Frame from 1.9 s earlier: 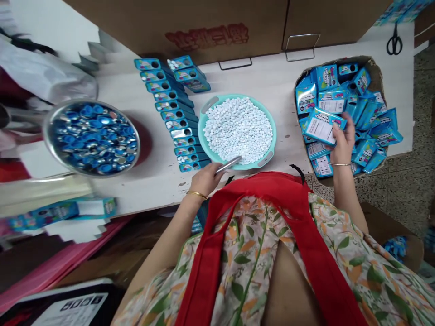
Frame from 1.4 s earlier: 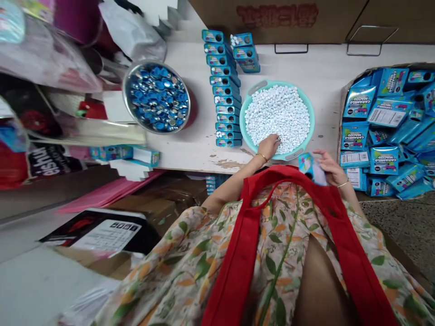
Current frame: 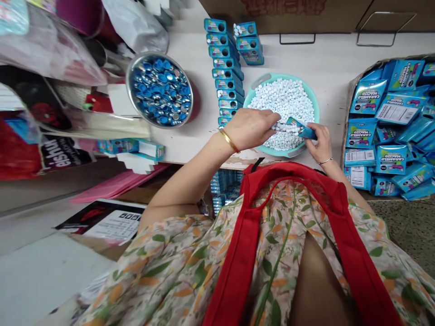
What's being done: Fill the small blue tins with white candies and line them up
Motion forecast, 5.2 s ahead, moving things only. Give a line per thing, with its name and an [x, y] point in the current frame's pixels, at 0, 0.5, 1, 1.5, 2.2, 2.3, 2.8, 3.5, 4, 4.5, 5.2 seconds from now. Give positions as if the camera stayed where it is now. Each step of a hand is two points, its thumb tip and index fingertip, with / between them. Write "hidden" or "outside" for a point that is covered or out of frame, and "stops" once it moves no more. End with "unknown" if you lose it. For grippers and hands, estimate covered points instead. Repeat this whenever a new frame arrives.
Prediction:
metal scoop: [285, 128] [282, 120] [280, 122] [284, 122] [287, 123] [286, 124] [273, 124] [283, 122] [288, 122] [278, 126] [282, 126]
small blue tin: [301, 129] [304, 129] [318, 123] [313, 124] [299, 126] [298, 126] [312, 122] [306, 125] [299, 125] [310, 124] [305, 126]
left hand: [276, 132]/[273, 124] [266, 123]/[264, 122] [278, 126]/[281, 123] [273, 128]/[273, 123] [274, 119]/[276, 127] [274, 122]/[276, 127] [267, 127]/[271, 127] [270, 126]/[273, 122] [276, 117]/[276, 124] [272, 130]/[275, 128] [271, 131]/[275, 125]
right hand: [306, 139]/[304, 126] [307, 138]/[307, 125] [318, 136]/[326, 125] [315, 136]/[318, 124] [301, 135]/[303, 123] [301, 135]/[302, 124] [313, 135]/[320, 123] [309, 135]/[311, 124] [301, 134]/[302, 124] [311, 135]/[315, 124] [308, 137]/[309, 125]

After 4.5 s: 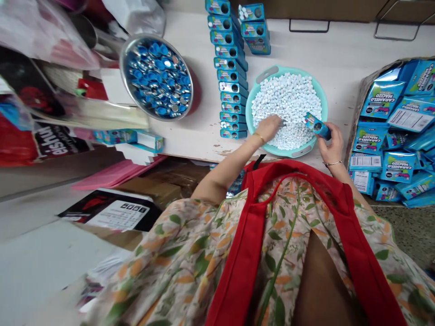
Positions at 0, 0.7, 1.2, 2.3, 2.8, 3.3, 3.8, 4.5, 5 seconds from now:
metal scoop: [282, 122] [287, 126] [293, 129] [268, 45] [267, 135] [290, 127] [291, 126] [300, 124] [273, 114]
small blue tin: [317, 126] [311, 128] [301, 130] [259, 45] stops
small blue tin: hidden hidden hidden hidden [324, 157] [330, 144] [314, 128] [307, 127] [321, 124]
left hand: [275, 127]/[279, 125] [276, 130]/[280, 124] [278, 125]/[280, 131] [264, 58]/[260, 48] [260, 139]/[262, 137] [290, 130]/[292, 125] [279, 131]/[283, 124] [288, 120]/[291, 122] [266, 117]/[269, 116]
right hand: [317, 136]/[321, 124] [313, 138]/[315, 124] [303, 137]/[303, 126] unknown

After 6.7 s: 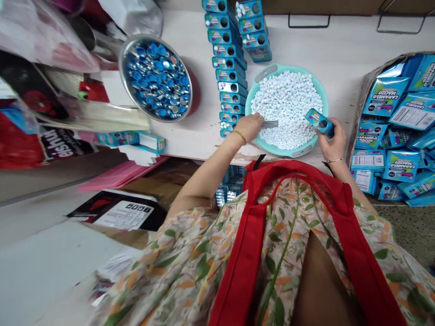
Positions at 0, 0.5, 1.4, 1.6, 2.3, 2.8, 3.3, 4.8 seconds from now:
metal scoop: [269, 124] [290, 126] [299, 124] [292, 120] [288, 123] [290, 127] [296, 130] [261, 69]
small blue tin: [319, 122] [327, 122] [307, 125] [306, 126] [311, 137] [305, 126] [302, 128] [258, 55]
small blue tin: [385, 96] [385, 96] [385, 96] [385, 96] [385, 96] [385, 96] [385, 96] [366, 137]
left hand: [262, 126]/[266, 124] [279, 129]/[282, 123] [285, 123]/[286, 129] [271, 118]/[273, 119] [283, 128]/[286, 121] [276, 129]/[283, 123] [282, 127]/[285, 135] [254, 85]/[254, 75]
right hand: [316, 132]/[323, 119] [321, 132]/[332, 120] [305, 134]/[307, 121] [303, 134]/[307, 121] [308, 144]/[315, 133] [302, 135]/[307, 123] [299, 136]/[301, 124] [375, 128]/[364, 105]

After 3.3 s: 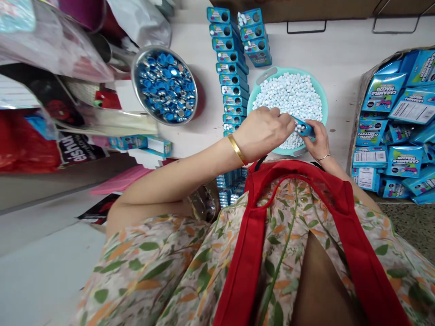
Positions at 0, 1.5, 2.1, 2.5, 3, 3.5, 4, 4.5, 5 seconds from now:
metal scoop: [296, 127] [262, 72] [274, 132] [296, 121] [294, 122] [300, 122] [267, 117] [295, 121] [295, 122]
small blue tin: [303, 128] [258, 59] stops
small blue tin: [381, 94] [367, 128] [319, 152] [331, 137] [316, 124] [310, 123] [318, 120] [328, 121] [310, 122]
small blue tin: hidden [364, 118] [409, 108] stops
left hand: [282, 124]/[285, 132] [255, 87]/[256, 78] [269, 140]/[272, 137] [296, 125]/[297, 118] [281, 129]/[286, 121] [283, 119]/[288, 120] [260, 121]/[264, 120] [286, 126]/[289, 120] [282, 126]/[287, 121]
right hand: [299, 135]/[302, 123] [374, 122]/[363, 102] [319, 155]/[317, 150] [327, 141]/[335, 134] [315, 135]/[320, 122] [310, 134]/[312, 121] [317, 132]/[322, 119] [325, 132]/[335, 120] [312, 134]/[313, 120]

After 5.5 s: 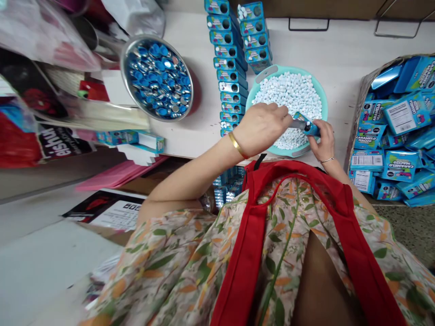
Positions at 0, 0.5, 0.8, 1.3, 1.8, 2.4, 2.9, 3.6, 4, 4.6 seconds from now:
metal scoop: [297, 124] [288, 123] [295, 124] [296, 124] [283, 112] [293, 116] [290, 123] [299, 125] [298, 115] [255, 64]
small blue tin: [307, 125] [325, 122] [330, 122] [306, 125] [309, 125] [326, 125] [313, 124] [305, 126] [295, 122] [258, 72]
teal basin of white candies: [287, 110] [287, 110] [287, 110] [287, 110] [287, 110] [287, 110] [287, 110] [287, 110] [287, 110] [301, 120]
left hand: [280, 122]/[283, 125] [285, 130]/[290, 126] [284, 130]/[287, 122] [280, 125]/[286, 122] [269, 118]/[271, 115] [289, 123]/[296, 118] [280, 128]/[284, 120] [282, 120]/[284, 124] [281, 124]/[284, 116] [251, 82]/[247, 70]
right hand: [307, 135]/[309, 122] [321, 133]/[330, 120] [324, 133]/[334, 121] [307, 135]/[308, 122] [310, 135]/[313, 122] [322, 136]/[330, 124] [313, 134]/[315, 122] [303, 134]/[305, 121] [300, 128]/[307, 110] [340, 121]/[337, 132]

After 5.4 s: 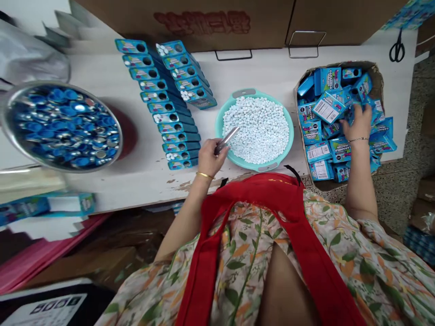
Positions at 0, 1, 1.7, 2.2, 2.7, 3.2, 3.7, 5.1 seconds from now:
metal scoop: [228, 139] [251, 150] [262, 145] [257, 143] [269, 130] [268, 133] [273, 131] [262, 133]
small blue tin: [356, 112] hidden [318, 129] [310, 156] [303, 132] [279, 130] stops
left hand: [229, 147]/[225, 141] [251, 151]/[253, 150] [259, 149]/[261, 148] [259, 145]/[256, 138] [264, 139]/[263, 134] [259, 140]/[261, 133] [261, 134]/[264, 136] [252, 139]/[255, 132]

